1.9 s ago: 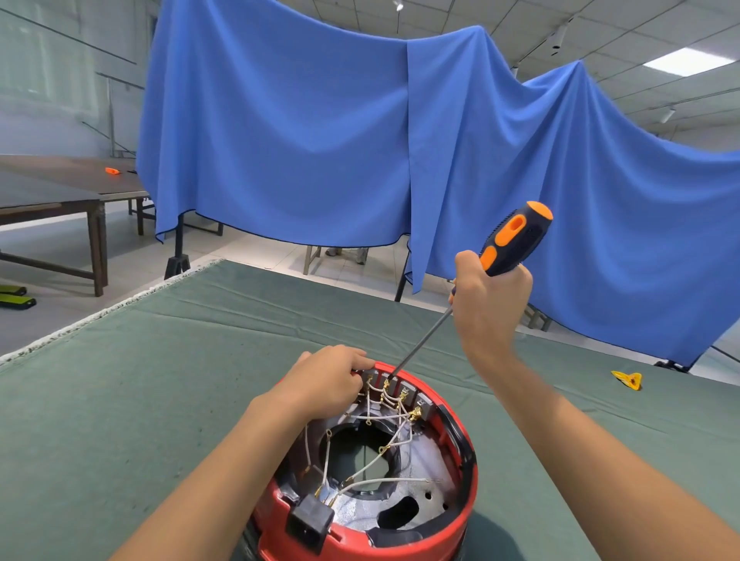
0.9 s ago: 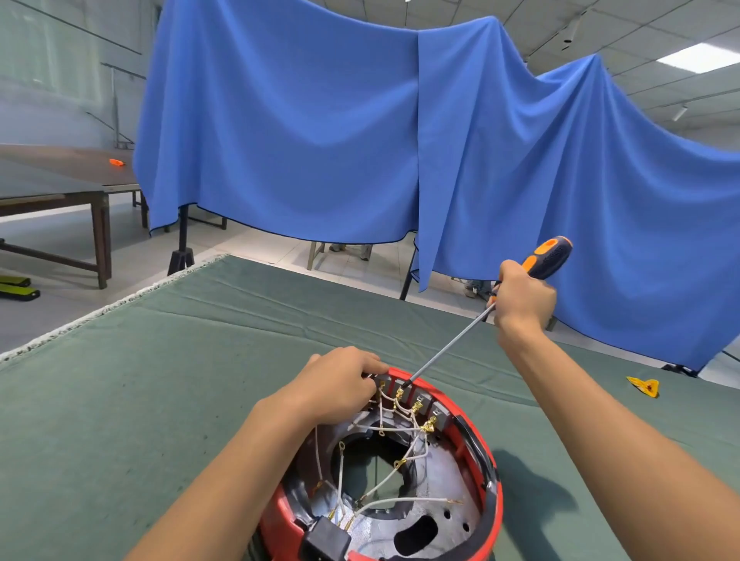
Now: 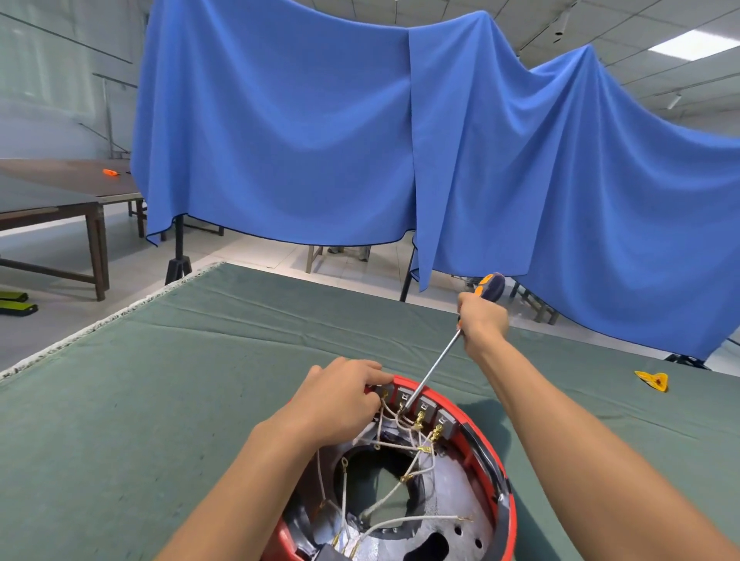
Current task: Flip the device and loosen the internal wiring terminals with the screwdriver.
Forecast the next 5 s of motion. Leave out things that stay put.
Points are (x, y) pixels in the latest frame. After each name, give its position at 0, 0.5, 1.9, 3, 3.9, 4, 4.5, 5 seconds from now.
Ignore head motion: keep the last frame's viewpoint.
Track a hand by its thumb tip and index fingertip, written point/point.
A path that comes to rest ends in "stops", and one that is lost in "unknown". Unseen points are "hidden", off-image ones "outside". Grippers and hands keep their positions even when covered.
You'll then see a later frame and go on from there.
orange and black screwdriver: (472, 310) (518, 288) (522, 248) (471, 235) (473, 241) (471, 244) (477, 242) (445, 224)
left hand: (369, 384)/(401, 365) (371, 387)/(390, 382) (363, 387)/(383, 365) (372, 384)/(388, 367) (379, 389)/(391, 360) stops
right hand: (461, 304)/(464, 309) (498, 284)/(501, 289) (494, 244)/(503, 272) (453, 235)/(463, 249) (451, 243)/(466, 265) (450, 245)/(467, 268) (455, 244)/(469, 264) (433, 230)/(439, 241)

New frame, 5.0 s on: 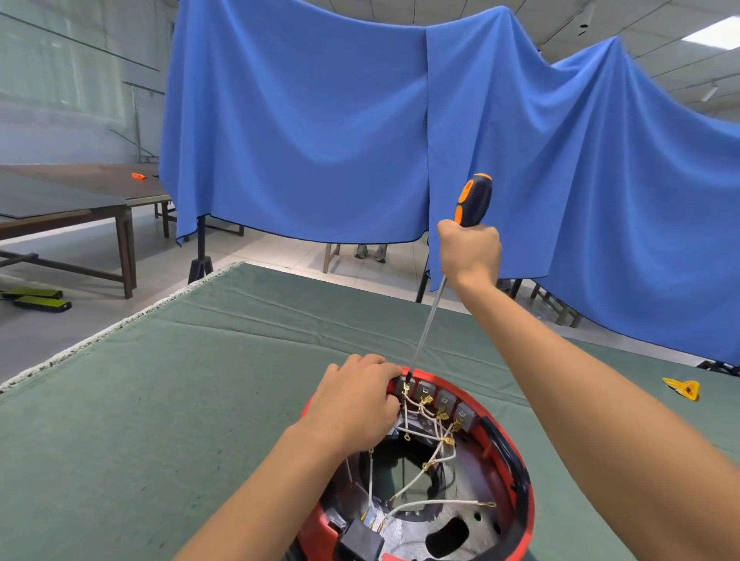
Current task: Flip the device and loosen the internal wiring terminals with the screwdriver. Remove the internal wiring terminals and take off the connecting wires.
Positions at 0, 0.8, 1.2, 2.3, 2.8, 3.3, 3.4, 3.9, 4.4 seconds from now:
orange and black screwdriver: (459, 226) (489, 235) (466, 228) (554, 344) (522, 363) (521, 367) (522, 367) (530, 366) (575, 363)
round red and black appliance: (416, 479) (416, 477) (417, 477) (414, 480) (405, 492) (407, 488) stops
branched white wire with brass terminals: (413, 408) (413, 408) (413, 408) hidden (437, 420) (428, 412) (431, 401) (481, 348) (545, 375)
left hand: (390, 386)/(406, 362) (390, 385)/(407, 362) (388, 385)/(401, 364) (404, 384)/(397, 390) (425, 408)/(433, 396) (419, 390)/(412, 391) (423, 383)/(413, 389) (460, 335)/(447, 338) (449, 386)/(445, 367)
right hand: (447, 232)/(453, 243) (468, 239)/(483, 254) (455, 236)/(459, 246) (560, 305)/(547, 330) (489, 335)/(496, 344) (484, 343)/(490, 354) (487, 344)/(492, 353) (478, 347)/(486, 361) (531, 341)/(539, 357)

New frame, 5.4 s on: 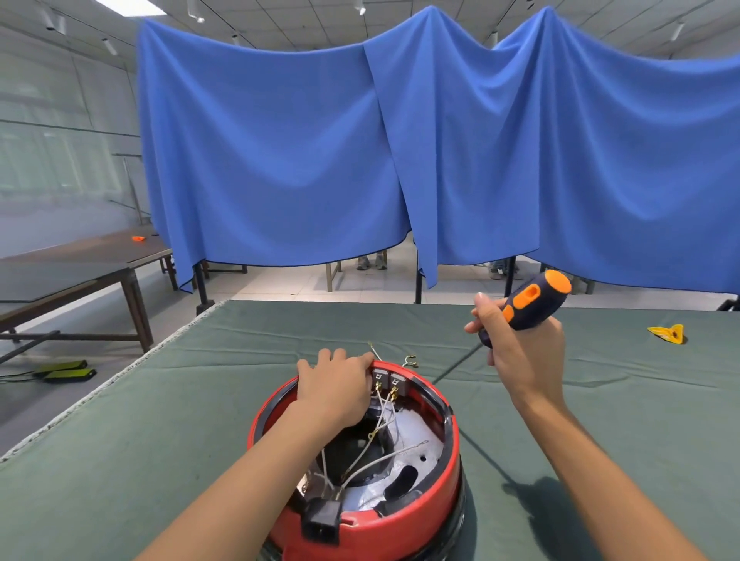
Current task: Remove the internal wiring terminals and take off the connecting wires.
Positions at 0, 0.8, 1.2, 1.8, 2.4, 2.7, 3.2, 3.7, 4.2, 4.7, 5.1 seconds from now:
orange and black screwdriver: (509, 315) (494, 317) (493, 327) (433, 252) (470, 282) (481, 317) (482, 330) (475, 330) (474, 342) (467, 361) (465, 363)
round red and black appliance: (356, 463) (372, 462) (371, 460) (370, 461) (383, 453) (383, 448) (383, 442) (381, 444) stops
left hand: (366, 371)/(371, 345) (361, 373)/(357, 347) (369, 380)/(371, 340) (383, 384)/(372, 342) (362, 373)/(360, 341) (363, 374)/(360, 336) (363, 368)/(365, 335) (352, 367)/(363, 336) (349, 372)/(362, 339) stops
right hand: (481, 292)/(473, 317) (474, 293)/(453, 323) (476, 302)/(455, 327) (414, 253)/(426, 274) (449, 273)/(442, 296) (468, 303)/(454, 318) (474, 308)/(460, 332) (466, 305)/(456, 324) (459, 319)/(447, 330) (444, 349)/(428, 361) (445, 348)/(434, 360)

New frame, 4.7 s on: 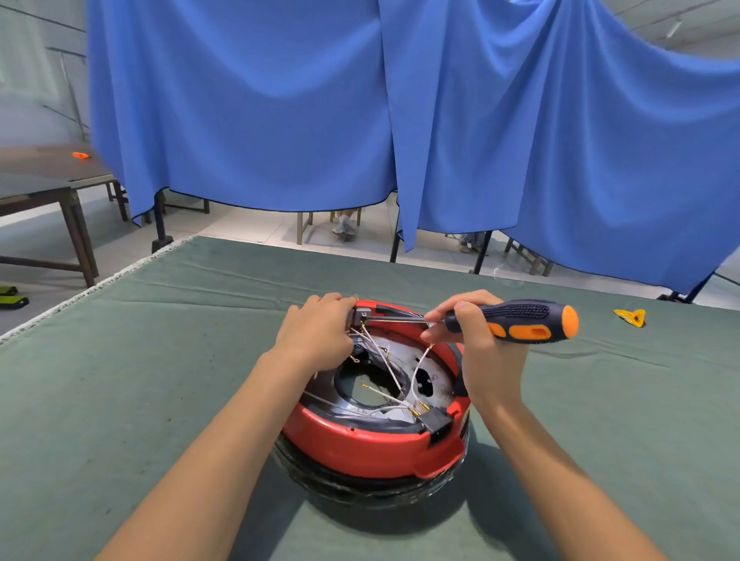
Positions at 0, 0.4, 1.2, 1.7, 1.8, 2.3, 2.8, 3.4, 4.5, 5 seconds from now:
orange and black screwdriver: (480, 322) (482, 323) (478, 315) (474, 271) (472, 252) (463, 206) (476, 294) (466, 209) (466, 289) (471, 220)
right hand: (457, 307)/(438, 318) (463, 305)/(447, 317) (454, 299)/(436, 309) (448, 261)/(435, 274) (446, 244)/(432, 258) (442, 208)/(443, 221) (457, 274)/(442, 289) (443, 209)/(444, 221) (440, 268)/(436, 283) (452, 214)/(449, 229)

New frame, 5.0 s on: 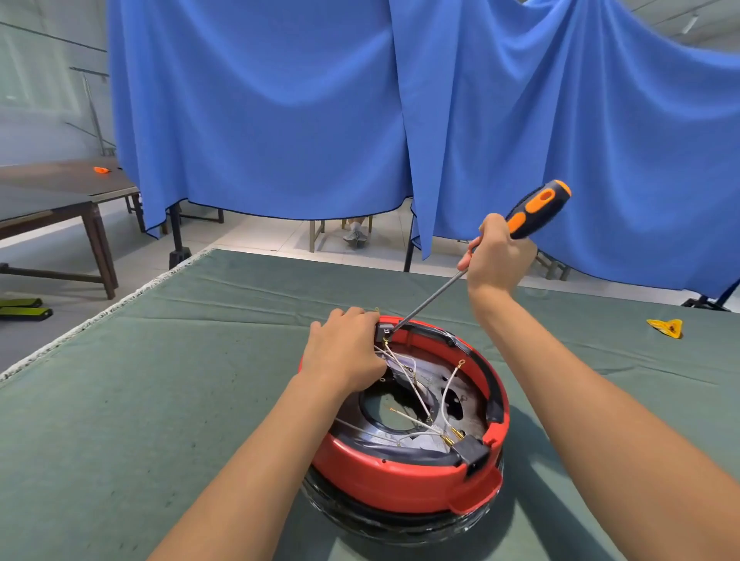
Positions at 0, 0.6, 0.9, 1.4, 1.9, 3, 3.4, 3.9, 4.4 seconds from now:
orange and black screwdriver: (503, 234) (515, 277) (496, 228) (501, 230) (526, 313) (554, 313) (544, 292) (482, 313) (521, 315)
single white wire with brass ends: (410, 382) (410, 382) (410, 382) (410, 382) (402, 394) (409, 332) (428, 300) (442, 293) (496, 301)
left hand: (375, 352)/(378, 313) (374, 352)/(379, 308) (373, 351)/(378, 309) (370, 349)/(378, 308) (384, 336)/(373, 353) (388, 294)/(389, 313) (394, 276)/(402, 287) (418, 275)/(425, 284) (410, 324)/(412, 294)
right hand: (482, 227)/(479, 244) (495, 261)/(480, 281) (477, 222)/(480, 240) (481, 227)/(481, 243) (520, 290)/(509, 307) (563, 287)/(546, 299) (498, 261)/(509, 268) (441, 308)/(447, 314) (507, 313)/(524, 332)

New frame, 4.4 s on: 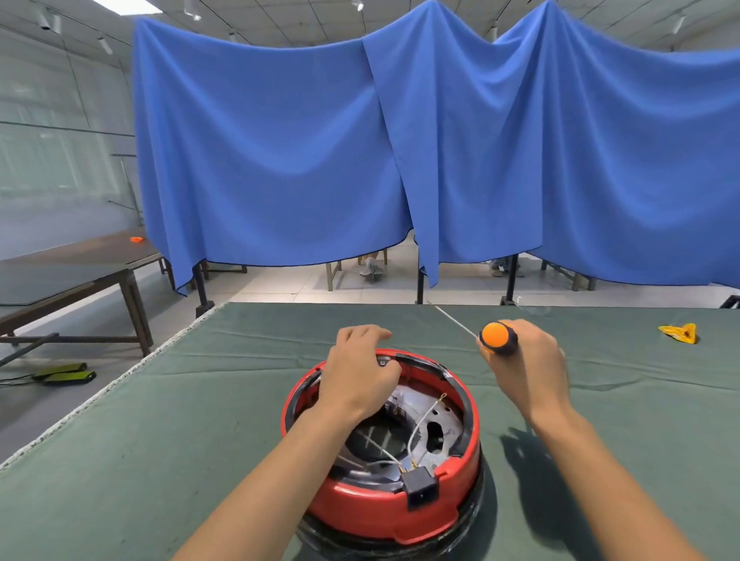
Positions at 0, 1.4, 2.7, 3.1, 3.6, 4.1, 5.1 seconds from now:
orange and black screwdriver: (497, 339) (499, 326) (477, 330) (464, 332) (448, 294) (453, 247) (463, 270)
single white wire with brass ends: (465, 329) (467, 394) stops
left hand: (391, 358)/(392, 329) (361, 379)/(353, 346) (356, 372)/(360, 360) (362, 373)/(357, 346) (359, 372)/(358, 345) (353, 373)/(360, 351) (348, 371)/(357, 350)
right hand: (486, 338)/(501, 356) (486, 323)/(503, 351) (460, 317)/(470, 342) (441, 318)/(437, 328) (433, 286)/(421, 307) (439, 247)/(443, 258) (448, 263)/(459, 277)

